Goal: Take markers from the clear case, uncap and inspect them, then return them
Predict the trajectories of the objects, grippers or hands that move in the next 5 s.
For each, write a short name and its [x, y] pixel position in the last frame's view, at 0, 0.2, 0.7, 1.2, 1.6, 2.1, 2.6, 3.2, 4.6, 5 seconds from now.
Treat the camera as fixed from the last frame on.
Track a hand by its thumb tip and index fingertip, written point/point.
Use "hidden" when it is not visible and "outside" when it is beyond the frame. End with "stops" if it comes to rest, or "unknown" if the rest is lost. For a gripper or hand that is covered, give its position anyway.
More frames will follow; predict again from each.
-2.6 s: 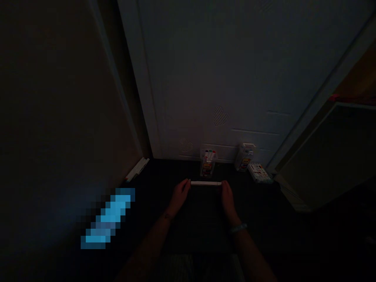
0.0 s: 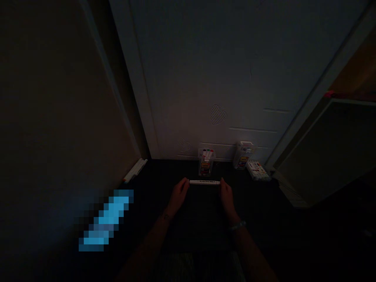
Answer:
right hand: [222, 180]/[220, 189] [222, 179]/[220, 189] [224, 179]/[220, 189] [223, 179]/[220, 189] [222, 179]/[219, 188] [222, 180]/[219, 188] [221, 179]/[216, 188] [219, 180]/[215, 188] [218, 181]/[215, 184] [217, 181]/[215, 179]

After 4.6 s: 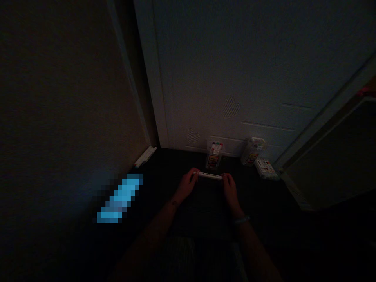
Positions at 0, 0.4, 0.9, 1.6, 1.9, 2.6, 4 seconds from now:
white marker with black lettering: [210, 175] [210, 174] [210, 175] [210, 174] [212, 176] [207, 186] [209, 185]
left hand: [198, 173]/[201, 174] [198, 172]/[200, 175] [199, 173]/[201, 174] [199, 174]/[201, 172] [205, 182]/[207, 179] [203, 186]/[206, 181] [204, 187]/[208, 184]
right hand: [225, 175]/[221, 178] [225, 175]/[222, 172] [227, 174]/[224, 180] [225, 174]/[222, 174] [225, 174]/[224, 170] [205, 188]/[202, 180] [205, 187]/[205, 183]

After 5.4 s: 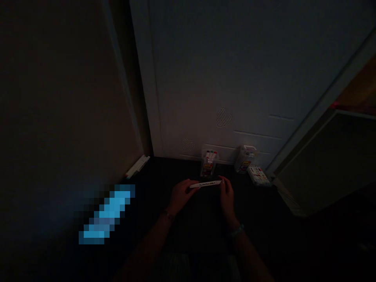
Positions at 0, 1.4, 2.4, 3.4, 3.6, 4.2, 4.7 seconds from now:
white marker with blue end: [140, 166] [140, 166] [140, 167] [171, 173] [191, 180] [227, 183] [203, 192]
left hand: [198, 188]/[199, 183] [195, 186]/[197, 192] [157, 171]/[150, 165] [171, 176]/[171, 179] [192, 187]/[194, 189] [202, 179]/[201, 174] [200, 182]/[202, 179]
right hand: [225, 181]/[222, 176] [227, 170]/[227, 165] [224, 186]/[221, 184] [222, 187]/[218, 185] [213, 190]/[208, 186] [225, 183]/[217, 187] [205, 197]/[199, 195]

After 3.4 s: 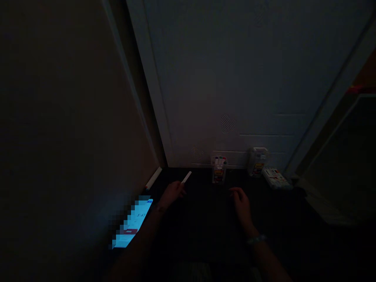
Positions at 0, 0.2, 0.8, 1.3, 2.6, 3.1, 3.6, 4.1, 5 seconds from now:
white marker with blue end: [184, 181] [202, 187] [239, 187] [215, 198] [218, 189] [216, 187] [217, 188] stops
left hand: [185, 184]/[184, 188] [203, 194]/[207, 196] [213, 186]/[212, 180] [211, 188]/[213, 185] [207, 185]/[211, 190] [205, 184]/[209, 187] [206, 184]/[210, 188] stops
right hand: [234, 192]/[231, 190] [225, 196]/[220, 192] [236, 188]/[229, 192] [217, 203]/[212, 202] [234, 189]/[230, 187] [236, 189]/[232, 189] [233, 190]/[231, 190] [234, 189]/[231, 196] [234, 189]/[232, 197]

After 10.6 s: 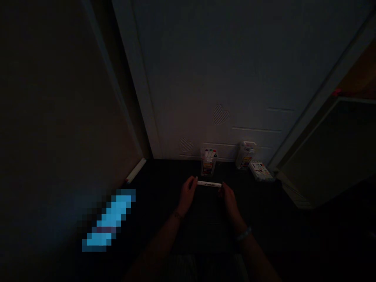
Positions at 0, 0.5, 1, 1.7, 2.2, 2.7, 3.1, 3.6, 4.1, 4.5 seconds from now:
white marker with blue end: [209, 184] [204, 185] [205, 197] [210, 194] [210, 193] [210, 193] [208, 192] [202, 183] [204, 181] [205, 182]
left hand: [198, 180]/[199, 184] [204, 185]/[206, 184] [212, 199]/[210, 193] [211, 195]/[212, 191] [211, 195]/[212, 191] [211, 195]/[212, 191] [211, 194]/[211, 191] [196, 179]/[198, 180] stops
right hand: [224, 182]/[220, 191] [221, 184]/[222, 180] [207, 199]/[203, 192] [208, 198]/[203, 192] [207, 198]/[203, 192] [207, 198]/[202, 192] [207, 198]/[204, 192] [212, 190]/[211, 184] [221, 184]/[217, 185] [222, 184]/[218, 185]

